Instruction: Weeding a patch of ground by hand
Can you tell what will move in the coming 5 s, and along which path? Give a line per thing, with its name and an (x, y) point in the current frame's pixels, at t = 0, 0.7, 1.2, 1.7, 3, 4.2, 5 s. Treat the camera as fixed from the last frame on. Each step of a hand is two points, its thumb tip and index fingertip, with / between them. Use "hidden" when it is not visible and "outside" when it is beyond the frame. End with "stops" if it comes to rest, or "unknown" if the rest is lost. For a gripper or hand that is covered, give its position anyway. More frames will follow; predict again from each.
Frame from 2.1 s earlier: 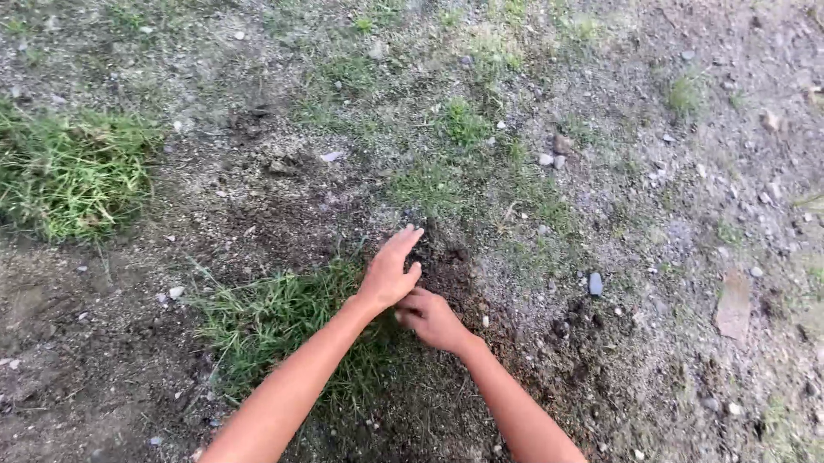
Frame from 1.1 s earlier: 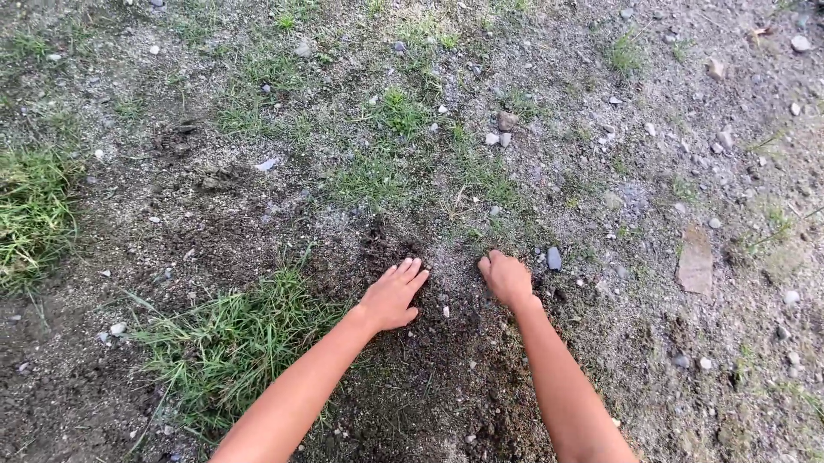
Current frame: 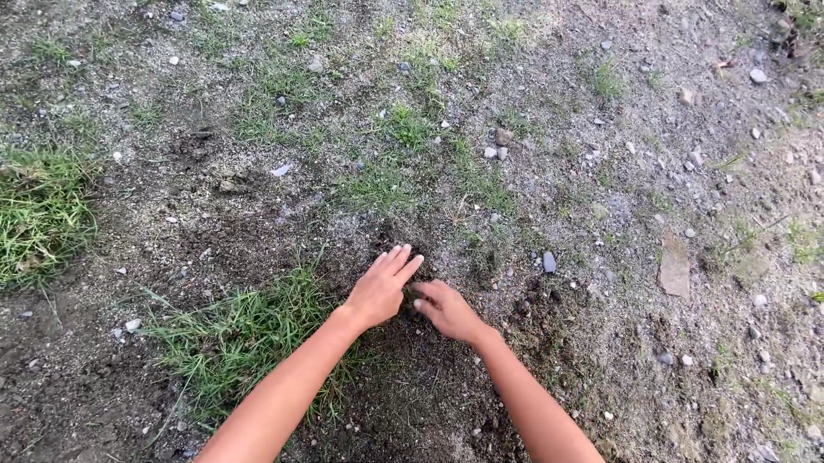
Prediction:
grass clump with soil on its roots: (380, 190) (380, 190) (380, 190) (380, 190) (365, 179) (413, 240) (414, 232)
left hand: (396, 290)/(420, 259) (378, 305)/(400, 275) (390, 304)/(397, 303) (366, 276)/(371, 263) (384, 300)/(366, 243) (378, 306)/(362, 264) (383, 302)/(367, 266)
right hand: (416, 301)/(410, 287) (479, 262)/(482, 262) (489, 265)/(490, 262) (390, 276)/(378, 270) (365, 198)/(377, 200) (394, 204)/(389, 183) (393, 225)/(434, 219)

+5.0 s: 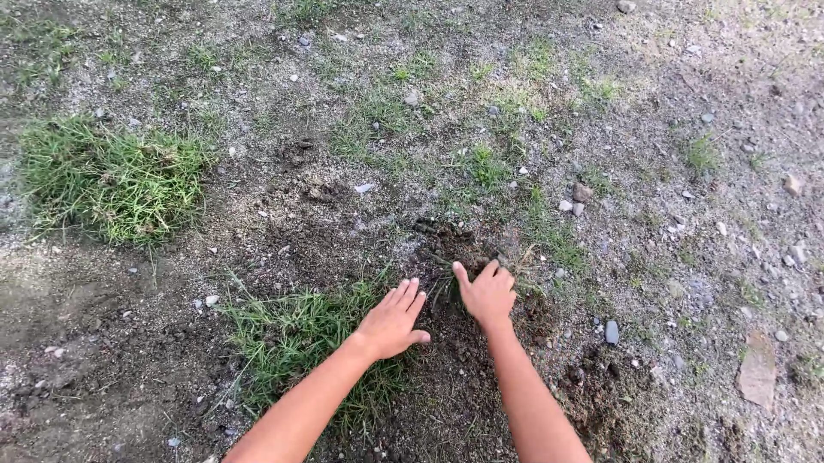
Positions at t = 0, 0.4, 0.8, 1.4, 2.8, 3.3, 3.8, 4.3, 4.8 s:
pile of pulled green grass: (313, 351) (313, 351) (313, 351) (274, 329) (271, 318) stops
grass clump with soil on its roots: (474, 273) (481, 262) (477, 279) (488, 262) (475, 308) (488, 305) hidden hidden hidden
left hand: (434, 338)/(424, 297) (431, 344)/(422, 299) (405, 415)/(438, 366) (303, 308)/(308, 285) (392, 336)/(399, 328) (320, 313)/(321, 316) (448, 338)/(450, 325) (446, 325)/(459, 305) (439, 337)/(455, 306)
right hand: (455, 262)/(496, 264) (483, 267)/(488, 268) (493, 279)/(497, 285) (479, 279)/(491, 292) (488, 320)/(487, 314) (483, 295)/(489, 287) (443, 277)/(436, 264) (518, 300)/(526, 288) (522, 293)/(527, 297)

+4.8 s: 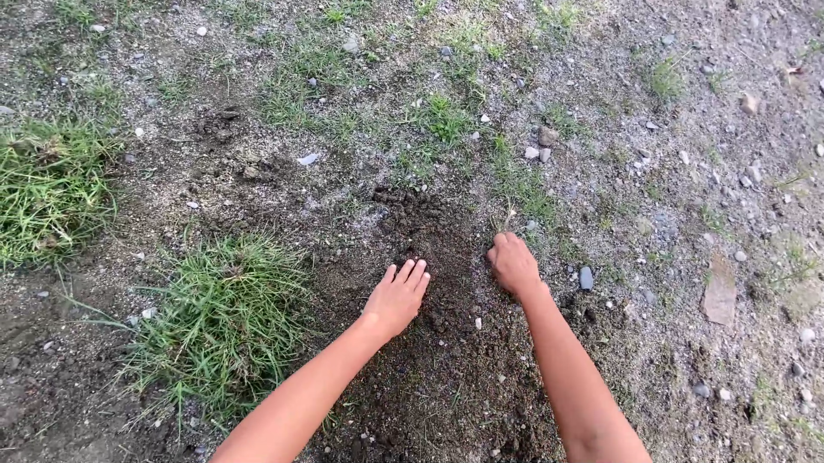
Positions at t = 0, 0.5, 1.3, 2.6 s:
left hand: (413, 310)/(426, 276) (407, 315)/(423, 278) (448, 305)/(459, 288) (576, 313)/(587, 281)
right hand: (493, 251)/(499, 254) (500, 246)/(500, 242) (375, 259)/(353, 233) (600, 277)/(598, 275)

